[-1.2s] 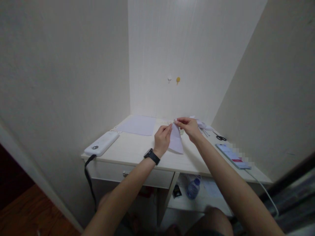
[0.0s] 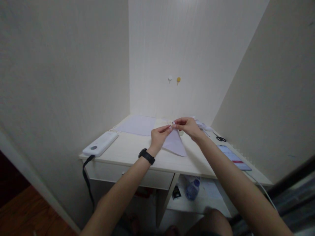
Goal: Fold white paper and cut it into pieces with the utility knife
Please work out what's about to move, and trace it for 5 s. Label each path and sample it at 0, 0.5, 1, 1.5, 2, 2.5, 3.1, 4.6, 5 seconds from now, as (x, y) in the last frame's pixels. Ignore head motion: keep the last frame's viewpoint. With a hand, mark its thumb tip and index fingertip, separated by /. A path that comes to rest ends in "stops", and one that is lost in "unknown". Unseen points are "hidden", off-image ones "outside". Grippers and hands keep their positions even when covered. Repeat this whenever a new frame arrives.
right hand: (171, 126)/(173, 124) (170, 122)/(171, 121) (169, 122)/(171, 122) (168, 122)/(171, 121) (168, 122)/(171, 122) (168, 121)/(171, 121) (168, 121)/(171, 121) (170, 120)/(172, 121) (170, 119)/(171, 120)

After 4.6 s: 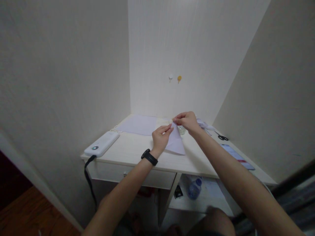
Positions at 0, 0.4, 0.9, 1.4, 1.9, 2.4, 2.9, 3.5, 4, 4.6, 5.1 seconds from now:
left hand: (173, 127)/(173, 125) (172, 128)/(172, 124) (171, 128)/(171, 124) (171, 128)/(170, 125) (172, 129)/(170, 126) (174, 130)/(172, 133) (180, 136)/(177, 137) (178, 138)/(175, 137) (177, 137)/(174, 137) (177, 135)/(174, 136) (177, 133)/(174, 133)
right hand: (172, 120)/(173, 121) (171, 118)/(172, 119) (170, 127)/(173, 128) (172, 132)/(176, 134) (175, 138)/(179, 139) (175, 140)/(180, 142) (177, 138)/(182, 140) (179, 142)/(184, 144) (181, 146)/(185, 149) (182, 148)/(185, 152) (182, 150)/(187, 153)

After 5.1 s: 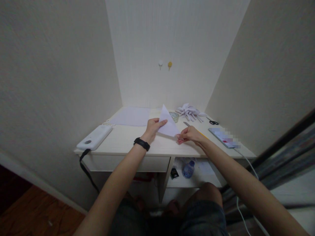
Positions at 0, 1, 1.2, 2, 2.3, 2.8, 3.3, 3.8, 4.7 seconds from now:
folded white paper: (168, 125) (167, 124) (167, 125) (166, 124) (170, 127) (173, 139) (173, 140) (179, 141) (172, 136)
left hand: (169, 121)/(166, 122) (168, 123)/(166, 123) (168, 124)/(165, 123) (167, 123)/(164, 122) (172, 126)/(169, 125) (175, 131)/(173, 128) (167, 132)/(166, 133) (161, 124)/(161, 124) (169, 130)/(169, 132)
right hand: (174, 137)/(179, 139) (175, 139)/(180, 140) (176, 140)/(181, 141) (176, 135)/(184, 141) (173, 125)/(176, 127) (173, 132)/(176, 133) (179, 135)/(184, 138) (187, 137)/(191, 139) (198, 128)/(195, 123)

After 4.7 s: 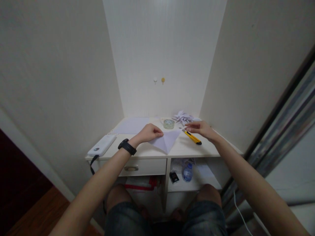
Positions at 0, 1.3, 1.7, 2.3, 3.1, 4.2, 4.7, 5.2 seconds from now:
folded white paper: (166, 140) (172, 144) (171, 142) (163, 139) (163, 139) (161, 145) (161, 146) (169, 144)
left hand: (163, 135)/(163, 136) (173, 155)/(171, 137) (168, 146)/(169, 138) (157, 139)/(156, 135) (152, 139)/(150, 134) (152, 144)/(153, 143) (160, 154)/(161, 147) (144, 156)/(145, 148)

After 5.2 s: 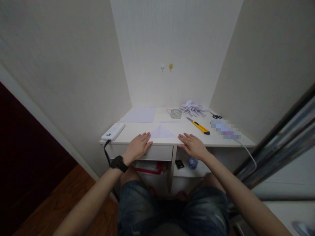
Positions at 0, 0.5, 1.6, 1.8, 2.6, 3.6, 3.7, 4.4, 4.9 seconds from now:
folded white paper: (162, 133) (162, 133) (162, 133) (162, 133) (162, 133) (176, 133) stops
yellow utility knife: (199, 127) (199, 127) (197, 125) (194, 129) (194, 136) (190, 136) (190, 136) (194, 137) (194, 138)
left hand: (151, 143)/(151, 136) (161, 142)/(162, 136) (171, 134)/(171, 126) (170, 134)/(171, 127) (170, 134)/(169, 130) (174, 135)/(174, 130) (175, 135)/(175, 130) (180, 134)/(176, 129) (173, 133)/(174, 128)
right hand: (180, 146)/(177, 138) (175, 147)/(172, 137) (198, 127)/(200, 128) (199, 131)/(196, 130) (198, 138)/(193, 135) (189, 137)/(186, 135) (189, 137)/(185, 135) (183, 135)/(185, 136) (182, 135)/(186, 137)

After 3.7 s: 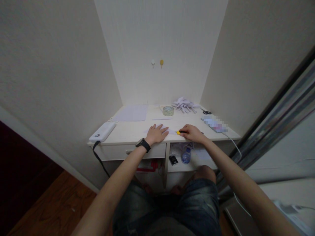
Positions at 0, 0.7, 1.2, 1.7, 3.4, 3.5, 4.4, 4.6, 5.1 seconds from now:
folded white paper: (168, 130) (169, 131) (168, 132) hidden (168, 132) (168, 132) (158, 122) (158, 126) (159, 128)
yellow utility knife: (182, 132) (186, 133) (186, 134) (184, 133) (194, 131) (194, 130) (193, 129) (186, 130) (183, 129)
right hand: (181, 134)/(178, 132) (175, 132)/(178, 133) (175, 132)/(178, 133) (179, 134)/(177, 133) (192, 132)/(190, 131) (192, 132)/(190, 131) (188, 129)/(187, 127) (182, 129)/(181, 128) (179, 128)/(179, 128)

